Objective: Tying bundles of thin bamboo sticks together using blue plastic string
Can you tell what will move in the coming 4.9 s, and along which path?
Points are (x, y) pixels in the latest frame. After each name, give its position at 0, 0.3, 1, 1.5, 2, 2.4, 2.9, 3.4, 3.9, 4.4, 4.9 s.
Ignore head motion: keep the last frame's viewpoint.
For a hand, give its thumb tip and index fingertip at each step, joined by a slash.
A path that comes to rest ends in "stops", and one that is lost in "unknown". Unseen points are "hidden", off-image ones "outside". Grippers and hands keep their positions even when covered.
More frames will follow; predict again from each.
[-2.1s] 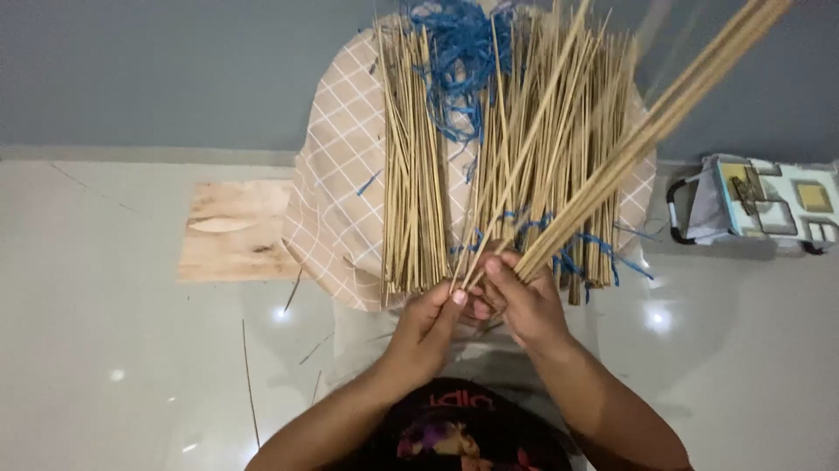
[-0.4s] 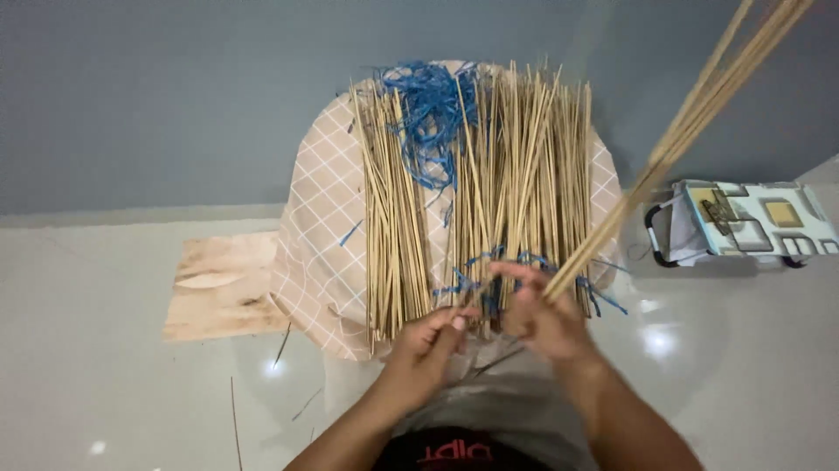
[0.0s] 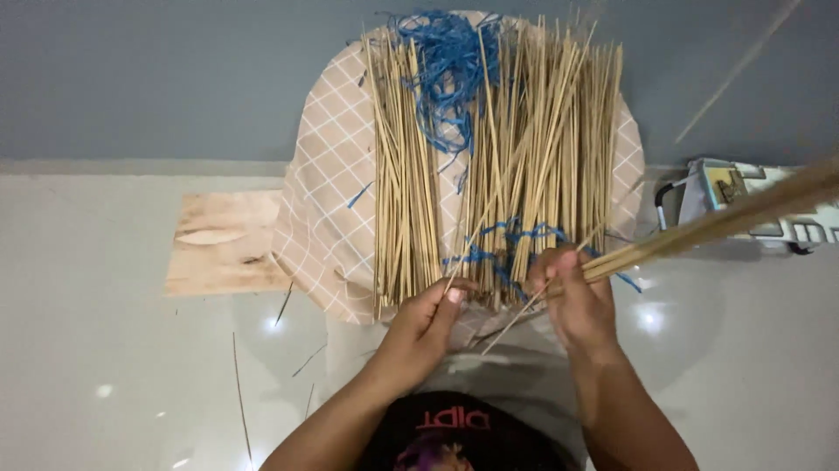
bundle of thin bamboo sticks: (714, 225) (686, 236) (801, 181) (724, 127) (700, 153) (712, 156) (728, 145) (733, 142) (769, 131) (577, 131) (640, 163)
few thin bamboo sticks: (511, 170) (615, 198) hidden hidden hidden hidden hidden hidden hidden hidden hidden
pair of thin bamboo sticks: hidden hidden hidden hidden hidden (387, 157) (360, 127) (323, 124) (350, 144) (426, 167) (401, 212)
left hand: (457, 295)/(479, 292) (487, 316)/(506, 320) (367, 288)/(370, 268) (381, 278)/(384, 265) (386, 170)/(375, 184) (385, 154)/(379, 166) (354, 99)/(356, 104) (319, 100)/(331, 118) (349, 155)/(354, 165) (439, 229)/(440, 231) (399, 231)/(409, 243)
right hand: (573, 255)/(555, 277) (543, 299)/(524, 267) (821, 160)/(795, 173) (641, 162)/(633, 176) (643, 162)/(635, 178) (647, 167)/(659, 165) (646, 167)/(634, 186) (647, 166)/(632, 189) (675, 164)/(666, 184) (437, 316)/(434, 307) (454, 306)/(441, 304)

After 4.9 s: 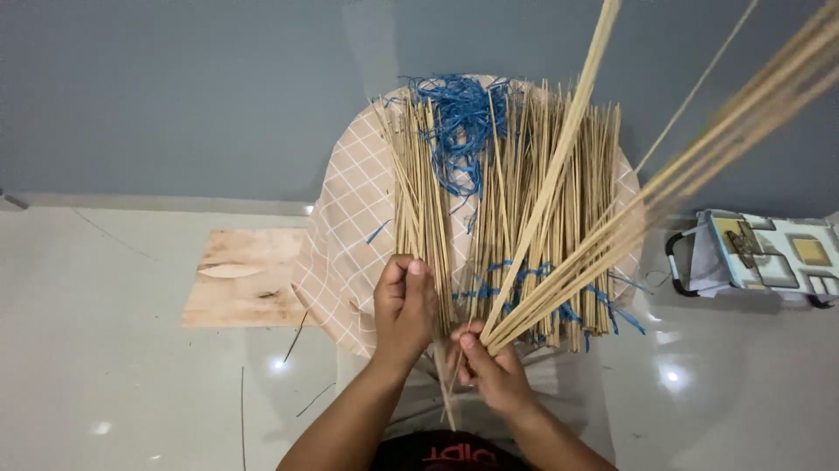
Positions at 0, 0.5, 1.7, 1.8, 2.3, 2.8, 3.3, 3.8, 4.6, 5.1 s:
bundle of thin bamboo sticks: (642, 207) (499, 200) (337, 142) (343, 149) (219, 310) (338, 204) (602, 190) (604, 197) (588, 207) (573, 205)
pair of thin bamboo sticks: (419, 249) (448, 200) hidden hidden hidden hidden hidden hidden hidden hidden
single thin bamboo stick: hidden hidden hidden hidden hidden hidden hidden (395, 193) (396, 198) (366, 193)
left hand: (417, 266)/(426, 278) (441, 281)/(444, 281) (384, 188)/(377, 219) (388, 199)/(377, 234) (352, 317)/(358, 358) (446, 317)/(440, 348) (414, 226)/(412, 229) (398, 190)/(391, 195) (403, 188)/(397, 194) (368, 177)/(368, 193)
right hand: (468, 340)/(455, 338) (440, 379)/(439, 404) (428, 403)/(421, 371) (427, 405)/(418, 375) (428, 382)/(425, 348) (441, 399)/(427, 390) (539, 329)/(531, 356) (537, 338)/(534, 364) (526, 352)/(522, 376) (519, 353)/(522, 377)

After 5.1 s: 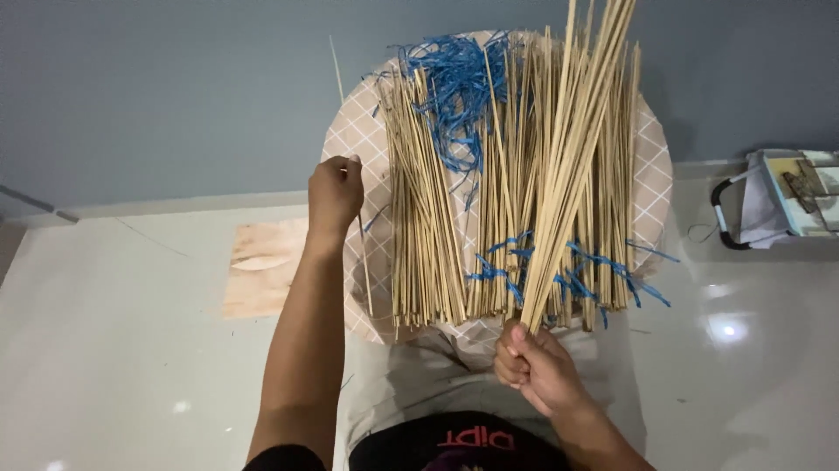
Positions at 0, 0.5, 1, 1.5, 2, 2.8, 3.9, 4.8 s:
bundle of thin bamboo sticks: (572, 170) (478, 200) (472, 194) (210, 224) (293, 132) (320, 213) (591, 169) (572, 177)
single thin bamboo stick: (354, 177) (432, 220) hidden hidden hidden hidden hidden hidden
single thin bamboo stick: hidden hidden hidden hidden hidden hidden (403, 203) (330, 150)
left hand: (353, 160)/(357, 176) (457, 268)/(463, 266) (423, 259)/(431, 226) (323, 260)/(339, 292) (352, 180)/(347, 208) (417, 324)/(402, 355) (409, 193)/(398, 210) (319, 128)/(330, 127)
right hand: (519, 332)/(523, 356) (458, 372)/(458, 396) (455, 362)/(465, 386) (429, 380)/(435, 329) (449, 376)/(449, 340) (425, 409)/(422, 408) (541, 336)/(528, 364) (524, 338)/(513, 368)

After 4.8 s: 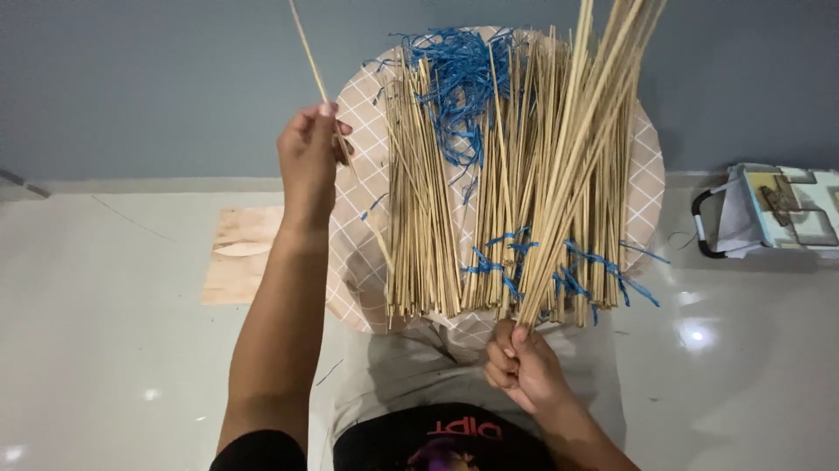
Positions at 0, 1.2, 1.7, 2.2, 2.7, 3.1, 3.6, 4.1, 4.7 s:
bundle of thin bamboo sticks: (579, 170) (373, 197) (385, 198) (311, 224) (291, 247) (336, 209) (245, 240) (210, 280) (226, 276)
left hand: (327, 108)/(337, 107) (400, 279)/(415, 274) (384, 274)/(404, 291) (444, 303)/(434, 302) (409, 304)/(419, 313) (464, 303)/(463, 327) (413, 302)/(414, 340) (413, 333)/(412, 371) (417, 323)/(413, 355)
right hand: (526, 329)/(513, 358) (441, 368)/(435, 380) (445, 358)/(428, 340) (443, 356)/(442, 365) (439, 361)/(435, 359) (445, 365)/(454, 372) (456, 364)/(444, 356) (465, 378)/(450, 373) (440, 396)/(439, 369)

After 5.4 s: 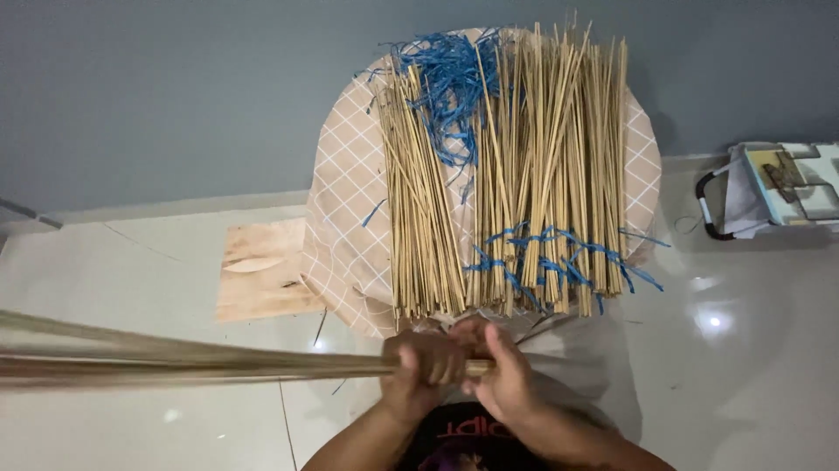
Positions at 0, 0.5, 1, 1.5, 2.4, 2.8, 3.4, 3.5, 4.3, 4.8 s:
bundle of thin bamboo sticks: (229, 365) (206, 318) (326, 216) (315, 343) (318, 307) (339, 283) (374, 282) (370, 283) (390, 270) (363, 319)
piece of blue plastic string: hidden hidden hidden hidden (442, 112) (465, 79) (488, 158) (486, 189) (497, 269) (528, 335)
left hand: (407, 354)/(421, 384) (410, 378)/(400, 399) (412, 406)/(407, 409) (441, 323)/(428, 307) (387, 258)/(377, 269) (407, 255)/(402, 269) (487, 264)/(473, 272) (482, 262)/(477, 250) (472, 224)/(492, 190) (500, 326)/(520, 280)
right hand: (492, 329)/(456, 336) (461, 404)/(454, 422) (486, 346)/(487, 350) (467, 303)/(448, 281) (441, 114)/(445, 124) (461, 61)/(457, 69) (517, 161)/(501, 155) (514, 182)/(500, 177) (515, 289)/(507, 279) (562, 274)/(532, 259)

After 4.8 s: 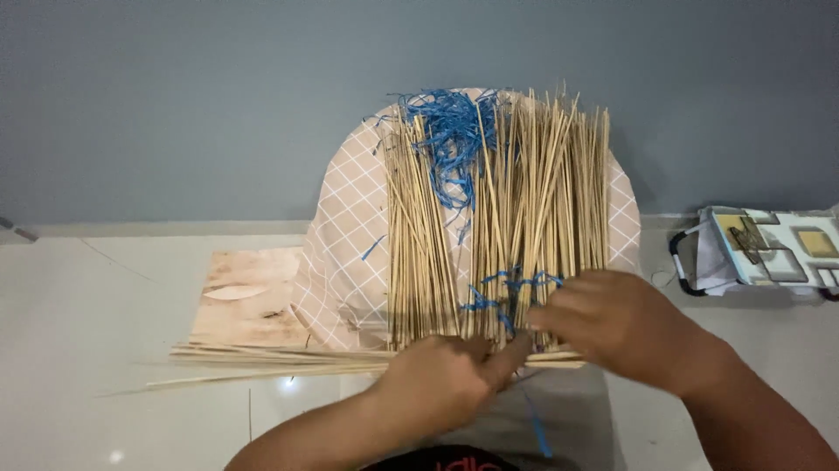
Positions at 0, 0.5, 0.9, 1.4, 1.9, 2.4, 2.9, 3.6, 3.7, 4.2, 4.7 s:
bundle of thin bamboo sticks: (367, 361) (330, 363) (364, 375) (321, 385) (343, 260) (445, 233) (530, 236) (511, 251) (512, 256) stops
piece of blue plastic string: (527, 386) (489, 338) (516, 416) (487, 361) (516, 388) (557, 389) (573, 361) (514, 334) (516, 337) (518, 338) (511, 343)
left hand: (501, 375)/(521, 331) (467, 338)/(465, 278) (489, 403)/(511, 371) (457, 357)/(458, 321) (497, 366)/(503, 337) (552, 388)/(569, 366) (543, 371)/(556, 350) (506, 332)/(507, 333) (504, 337)/(504, 338) (514, 345)/(516, 338) (508, 352)/(509, 335)
right hand: (558, 328)/(532, 312) (493, 372)/(478, 358) (521, 364)/(516, 367) (489, 383)/(477, 350) (503, 380)/(501, 371) (535, 385)/(533, 358) (560, 373)/(553, 364) (527, 350)/(528, 338) (527, 348)/(550, 332) (524, 345)/(519, 332) (527, 345)/(517, 340)

